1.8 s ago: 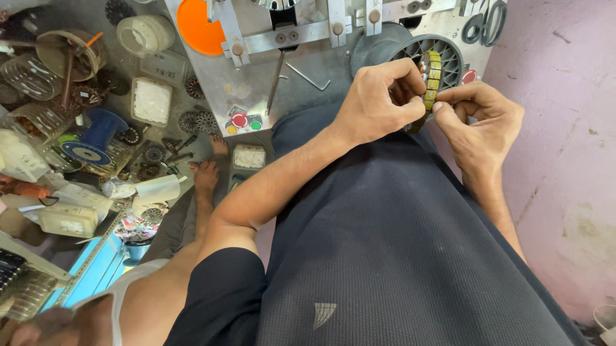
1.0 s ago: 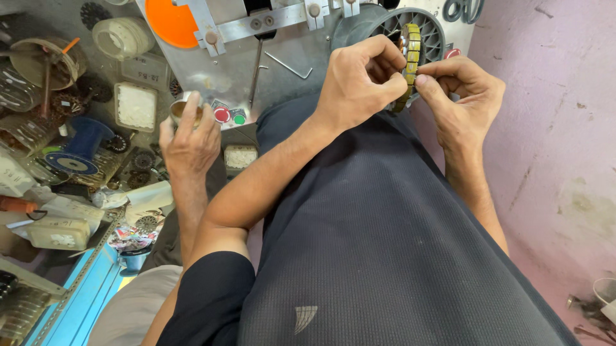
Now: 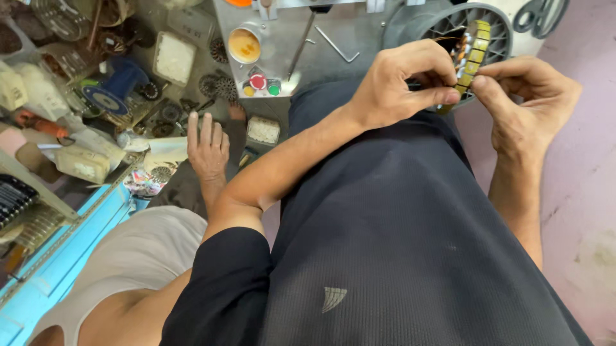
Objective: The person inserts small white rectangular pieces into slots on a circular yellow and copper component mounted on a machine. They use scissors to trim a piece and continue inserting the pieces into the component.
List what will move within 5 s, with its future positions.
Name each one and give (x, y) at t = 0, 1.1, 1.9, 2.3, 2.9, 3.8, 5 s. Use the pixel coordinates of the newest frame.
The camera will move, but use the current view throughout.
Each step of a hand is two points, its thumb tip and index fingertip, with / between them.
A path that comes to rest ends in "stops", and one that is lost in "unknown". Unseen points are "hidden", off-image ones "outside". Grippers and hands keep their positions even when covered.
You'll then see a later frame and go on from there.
yellow-rimmed copper-wound stator with shaft: (468, 63) (455, 61) (457, 63) (462, 68) (482, 56) stops
left hand: (455, 95)/(450, 77) (445, 94)/(444, 80) (454, 97)/(445, 82) (463, 98)/(465, 71) (523, 128)/(546, 113) (558, 131)/(574, 123) outside
right hand: (472, 76)/(485, 68) (463, 76)/(471, 72) (471, 75)/(472, 76) (480, 77)/(482, 76) (599, 83)/(531, 66) (604, 81)/(526, 82) outside

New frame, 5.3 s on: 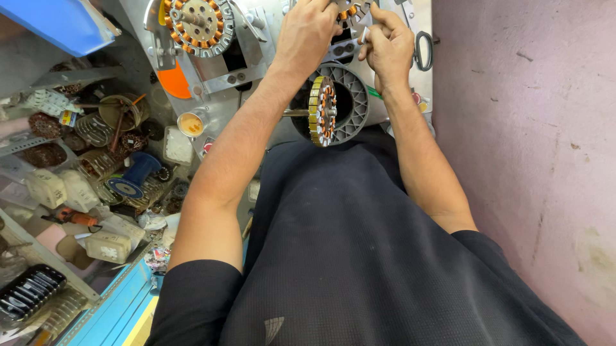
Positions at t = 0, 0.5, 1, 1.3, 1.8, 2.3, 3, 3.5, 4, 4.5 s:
yellow-rimmed copper-wound stator with shaft: (321, 111) (321, 111) (321, 111) hidden hidden hidden (335, 112) (321, 113) (312, 106) (315, 110)
small white rectangular insulation piece: (364, 36) (362, 33) (354, 79) (318, 131) (301, 167) (322, 140) (346, 109) (323, 116) (319, 113) (319, 119)
left hand: (346, 28)/(337, 16) (346, 24)/(336, 8) (343, 84)/(339, 71) (307, 133)/(302, 127) (299, 173)/(290, 170) (338, 151)/(335, 149) (350, 154)/(333, 79) (332, 150)/(307, 81) (308, 131)/(299, 111) (299, 120)/(298, 112)
right hand: (371, 28)/(368, 7) (367, 29)/(368, 5) (368, 75)/(371, 71) (328, 123)/(331, 121) (306, 172)/(316, 169) (338, 152)/(330, 140) (352, 113)/(354, 103) (332, 115)/(326, 113) (324, 121)/(330, 104) (322, 116)/(324, 113)

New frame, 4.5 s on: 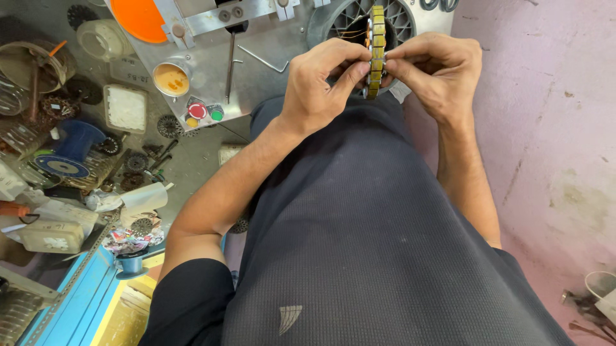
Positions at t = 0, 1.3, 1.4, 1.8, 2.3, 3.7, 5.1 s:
yellow-rimmed copper-wound stator with shaft: (376, 52) (371, 53) (370, 52) (370, 55) (369, 54) (371, 53) (407, 62)
small white rectangular insulation piece: (384, 63) hidden hidden hidden hidden hidden (389, 116)
left hand: (365, 64)/(367, 53) (361, 67)/(360, 56) (360, 63)/(361, 54) (355, 65)/(358, 57) (356, 67)/(353, 64) (359, 65)/(358, 51) (385, 136)/(383, 128)
right hand: (388, 60)/(391, 55) (383, 60)/(390, 61) (384, 61)/(389, 61) (382, 65)/(387, 62) (384, 66)/(386, 60) (387, 70)/(389, 60) (396, 108)/(401, 105)

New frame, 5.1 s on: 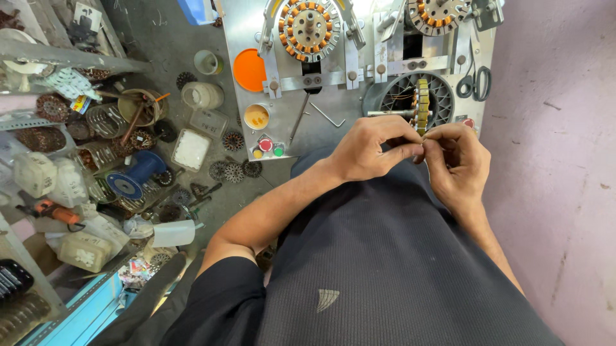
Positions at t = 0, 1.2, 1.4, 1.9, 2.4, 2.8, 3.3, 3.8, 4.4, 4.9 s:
small white rectangular insulation piece: (423, 140) (398, 162) (395, 163) (392, 170) (403, 171) (387, 167) (384, 168) (389, 167) (439, 150) (447, 158)
left hand: (419, 152)/(418, 145) (277, 143)/(267, 160) (278, 145)/(267, 161) unknown
right hand: (428, 139)/(432, 136) (407, 161)/(408, 158) (403, 161)/(404, 158) (400, 169)/(402, 166) (409, 169)/(412, 166) (395, 166)/(396, 161) (391, 166)/(392, 162) (396, 166)/(397, 162) (441, 155)/(444, 151) (446, 160)/(448, 156)

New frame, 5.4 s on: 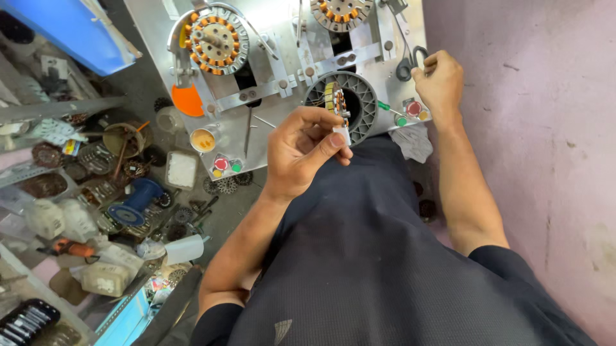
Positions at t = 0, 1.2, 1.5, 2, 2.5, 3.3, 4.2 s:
small white rectangular insulation piece: (342, 135) (427, 87) (426, 88) (425, 86) (426, 86) (409, 91) (400, 109)
black-handled scissors: (410, 52) (439, 149) (441, 150) (442, 148) (445, 149) (490, 99) (437, 159)
left hand: (338, 137)/(337, 124) (426, 95)/(419, 85) (424, 93)/(419, 83) (424, 91)/(418, 81) (425, 92)/(420, 80) (406, 93)/(405, 83) (396, 117)/(392, 108)
right hand: (412, 66)/(426, 59) (470, 211)/(440, 184) (467, 212)/(441, 187) (459, 211)/(441, 187) (460, 214)/(443, 189) (471, 149)/(474, 139) (467, 219)/(442, 194)

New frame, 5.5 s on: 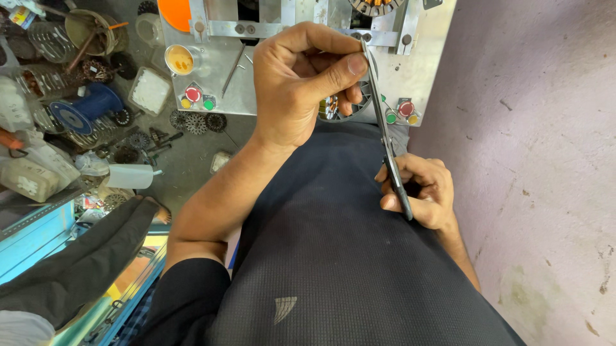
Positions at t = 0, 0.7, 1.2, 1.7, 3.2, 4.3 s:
small white rectangular insulation piece: (365, 58) (364, 75) (342, 85) (334, 78) (405, 72) (373, 79)
black-handled scissors: (386, 137) (451, 83) (417, 58) (436, 55) stops
left hand: (357, 59)/(355, 50) (359, 80)/(367, 55) (337, 83)/(335, 70) (329, 73)/(329, 62) (399, 67)/(399, 58) (365, 76)/(364, 67)
right hand: (381, 202)/(383, 178) (415, 131)/(424, 124) (414, 65)/(427, 49) (367, 7)/outside (403, 112)/(427, 96) outside

